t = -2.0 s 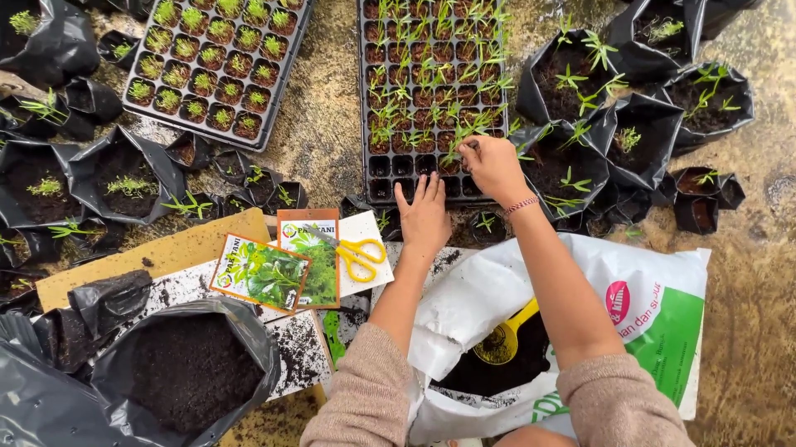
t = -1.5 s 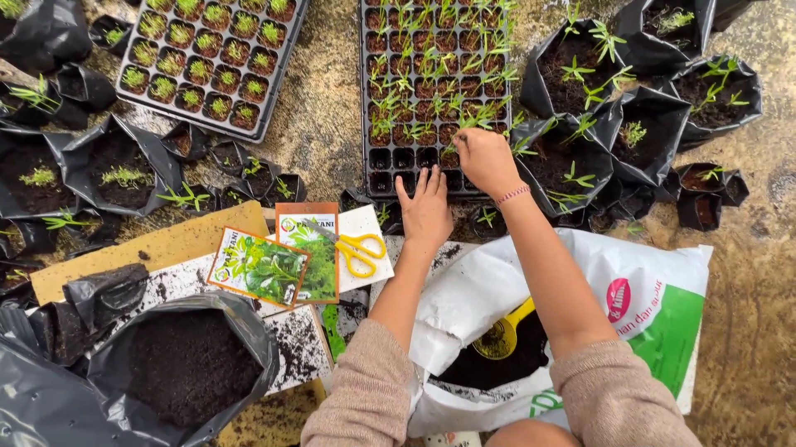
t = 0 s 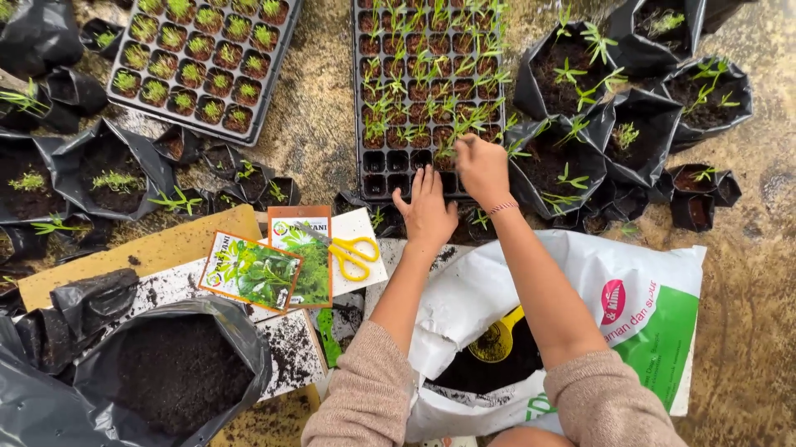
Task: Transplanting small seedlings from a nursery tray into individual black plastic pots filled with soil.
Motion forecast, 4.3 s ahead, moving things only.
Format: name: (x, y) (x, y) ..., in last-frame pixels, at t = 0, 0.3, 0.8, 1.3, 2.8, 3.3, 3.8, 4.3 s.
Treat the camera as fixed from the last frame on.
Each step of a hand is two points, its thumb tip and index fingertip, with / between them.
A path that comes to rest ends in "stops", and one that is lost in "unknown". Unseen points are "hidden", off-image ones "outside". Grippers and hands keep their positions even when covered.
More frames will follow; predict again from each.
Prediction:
small metal spoon: (464, 145) (481, 149) (482, 156) (455, 155) (482, 157) (486, 164) (498, 166) (429, 212)
narrow-leaved seedling with soil plug: (445, 154) (445, 154) (445, 154) (445, 154) (453, 150) (455, 153) (464, 154) (344, 204)
left hand: (453, 204)/(437, 174) (460, 201)/(440, 170) (465, 200)/(445, 166) (439, 191)/(426, 165) (459, 186)/(437, 152) (472, 195)/(447, 159) (477, 196)/(453, 157) (333, 245)/(317, 189)
right hand: (459, 143)/(457, 148) (473, 143)/(462, 150) (486, 146)/(474, 150) (453, 151)/(453, 152) (485, 147)/(471, 150) (488, 156)/(476, 158) (507, 157)/(491, 160) (429, 192)/(415, 194)

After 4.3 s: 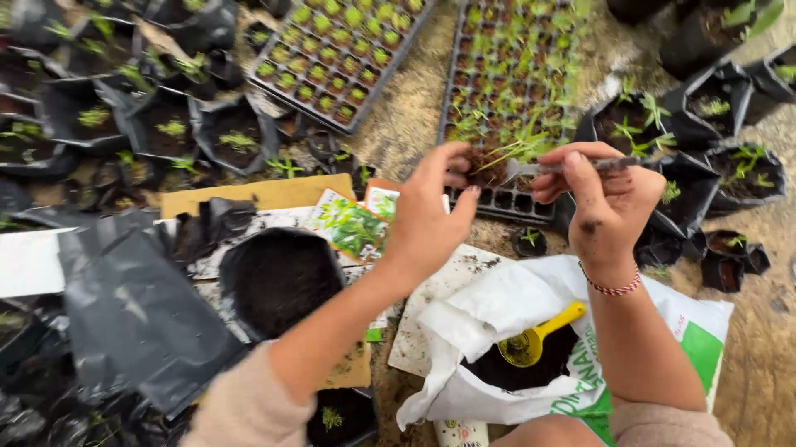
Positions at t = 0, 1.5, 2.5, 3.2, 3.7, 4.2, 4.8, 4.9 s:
small metal spoon: (560, 168) (369, 208) (503, 179) (509, 174) (525, 175) (549, 166) (326, 281) (293, 302)
narrow-leaved seedling with soil plug: (495, 156) (300, 238) (258, 265) (251, 269) (254, 266) (265, 264) (269, 256) (268, 257)
left hand: (475, 187)/(469, 148) (288, 266)/(282, 231) (270, 280)/(259, 251) (269, 281)/(262, 252) (272, 280)/(262, 250) (278, 284)/(269, 253) (272, 273)/(268, 240) (272, 279)/(267, 245)
right hand: (569, 150)/(547, 158) (384, 182)/(376, 192) (504, 175)/(503, 180) (510, 160)/(511, 172) (528, 164)/(525, 172) (567, 155)/(552, 157) (334, 281)/(324, 272) (314, 310)/(292, 302)

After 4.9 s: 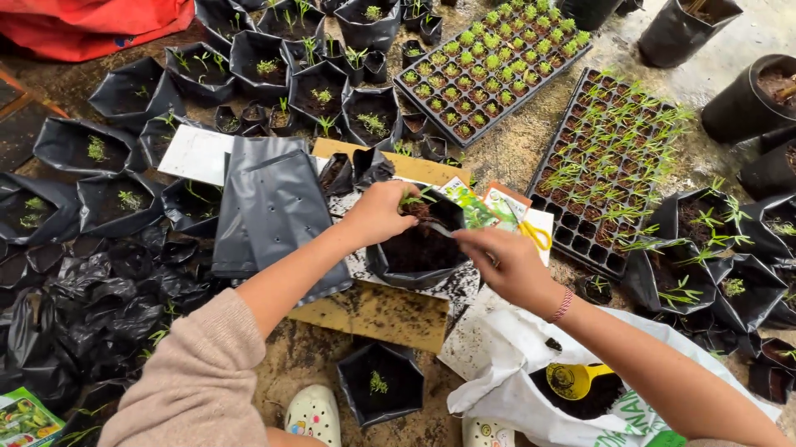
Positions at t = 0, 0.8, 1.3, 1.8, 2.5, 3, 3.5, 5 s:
small metal spoon: (453, 235) (443, 241) (445, 226) (444, 216) (484, 237) (470, 217) (476, 216) (433, 252)
narrow-leaved seedling with soil plug: (415, 204) (413, 207) (415, 211) (410, 219) (429, 215) (430, 217) (433, 215) (439, 209)
left hand: (415, 221)/(417, 194) (409, 217)/(410, 201) (411, 222)/(418, 207) (407, 230)/(414, 209) (423, 224)/(430, 207) (420, 215)/(428, 207) (416, 214)/(421, 203) (411, 218)/(415, 216)
right hand: (466, 246)/(453, 234) (457, 259)/(446, 251) (454, 235)/(446, 228) (456, 223)/(448, 216) (492, 233)/(482, 235) (474, 218)/(465, 216) (480, 212)/(469, 213) (452, 265)/(440, 259)

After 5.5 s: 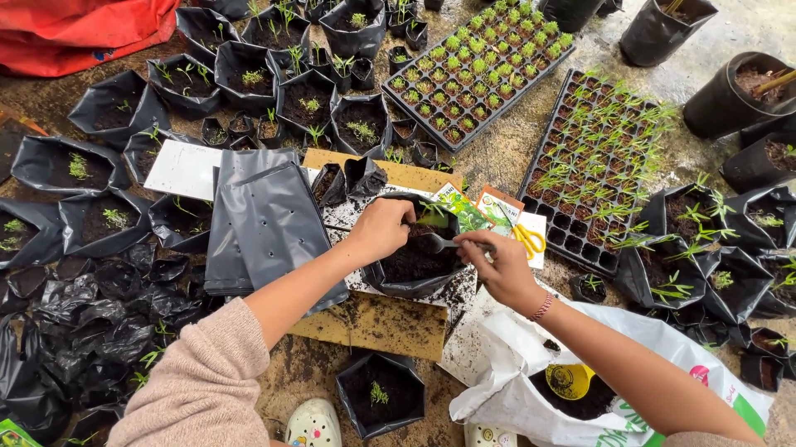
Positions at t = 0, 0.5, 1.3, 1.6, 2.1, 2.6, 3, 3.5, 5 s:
small metal spoon: (451, 243) (468, 236) (474, 225) (459, 233) (472, 228) (463, 250) (462, 245) (460, 247) (483, 227)
left hand: (404, 228)/(410, 222) (407, 231)/(417, 220) (406, 228)/(413, 220) (411, 234)/(411, 222) (408, 235)/(413, 220) (390, 230)/(396, 225) (389, 227)/(399, 217) (390, 217)/(405, 208) (405, 237)/(407, 227)
right hand: (467, 243)/(456, 241) (476, 240)/(466, 233) (485, 222)/(473, 221) (476, 226)/(463, 226) (484, 224)/(472, 224) (475, 253)/(468, 254) (474, 245)/(464, 245) (475, 249)/(465, 247) (500, 215)/(487, 218)

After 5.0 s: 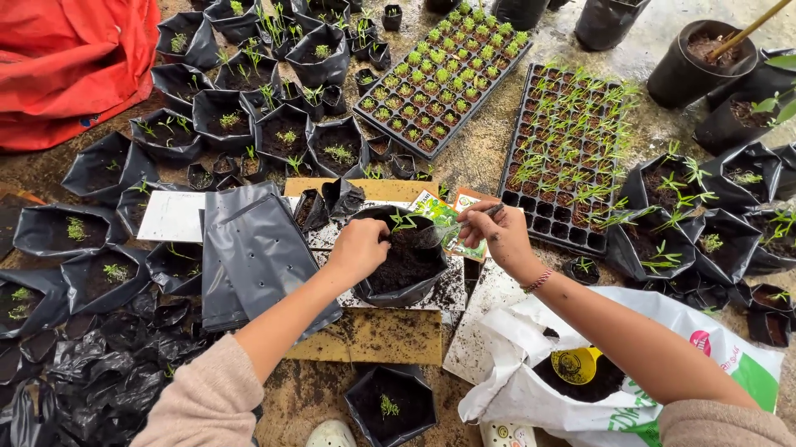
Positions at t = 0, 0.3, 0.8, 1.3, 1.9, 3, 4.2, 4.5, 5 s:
small metal spoon: (455, 227) (447, 237) (420, 249) (434, 248) (442, 253) (434, 236) (544, 251) (432, 265) (424, 268)
left hand: (386, 248)/(388, 238) (378, 239)/(383, 233) (363, 235)/(382, 221) (393, 309)/(387, 297) (396, 276)/(412, 267) (376, 235)/(390, 215) (403, 314)/(397, 295) (383, 318)/(393, 306) (395, 291)/(397, 281)
right hand: (469, 213)/(458, 217) (466, 221)/(456, 227) (450, 268)/(432, 262) (458, 254)/(445, 245) (453, 245)/(444, 246) (452, 240)/(443, 232) (579, 255)/(561, 245) (464, 285)/(440, 268) (448, 286)/(438, 278)

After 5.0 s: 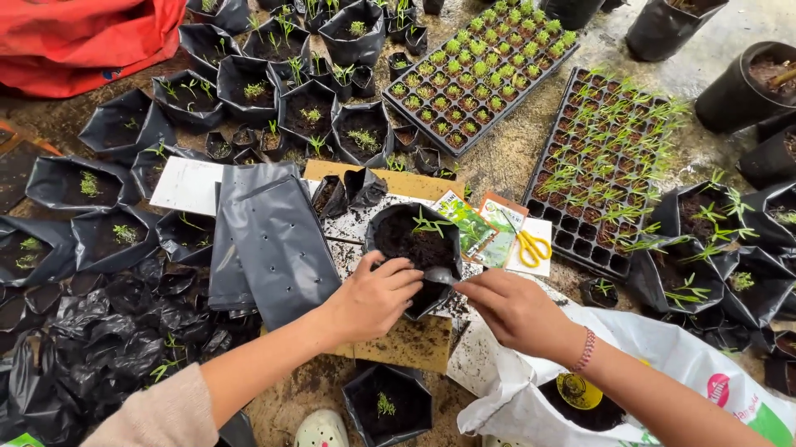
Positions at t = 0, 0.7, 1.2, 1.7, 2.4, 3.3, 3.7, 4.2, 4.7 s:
small metal spoon: (448, 279) (453, 278) (679, 252) (660, 279) (608, 264) (670, 259) (658, 251) (652, 244) (635, 234)
left hand: (413, 298)/(416, 287) (421, 306)/(418, 288) (444, 313)/(448, 283) (562, 330)/(574, 328) (597, 277)/(587, 281) (580, 281)/(596, 255) (584, 281)/(597, 255) stops
right hand: (471, 302)/(461, 291) (486, 299)/(469, 290) (727, 277)/(703, 261) (683, 278)/(672, 276) (624, 281)/(623, 254) (654, 243)/(647, 245) (646, 245)/(646, 241) (647, 238)/(643, 234) (630, 235)/(628, 232)

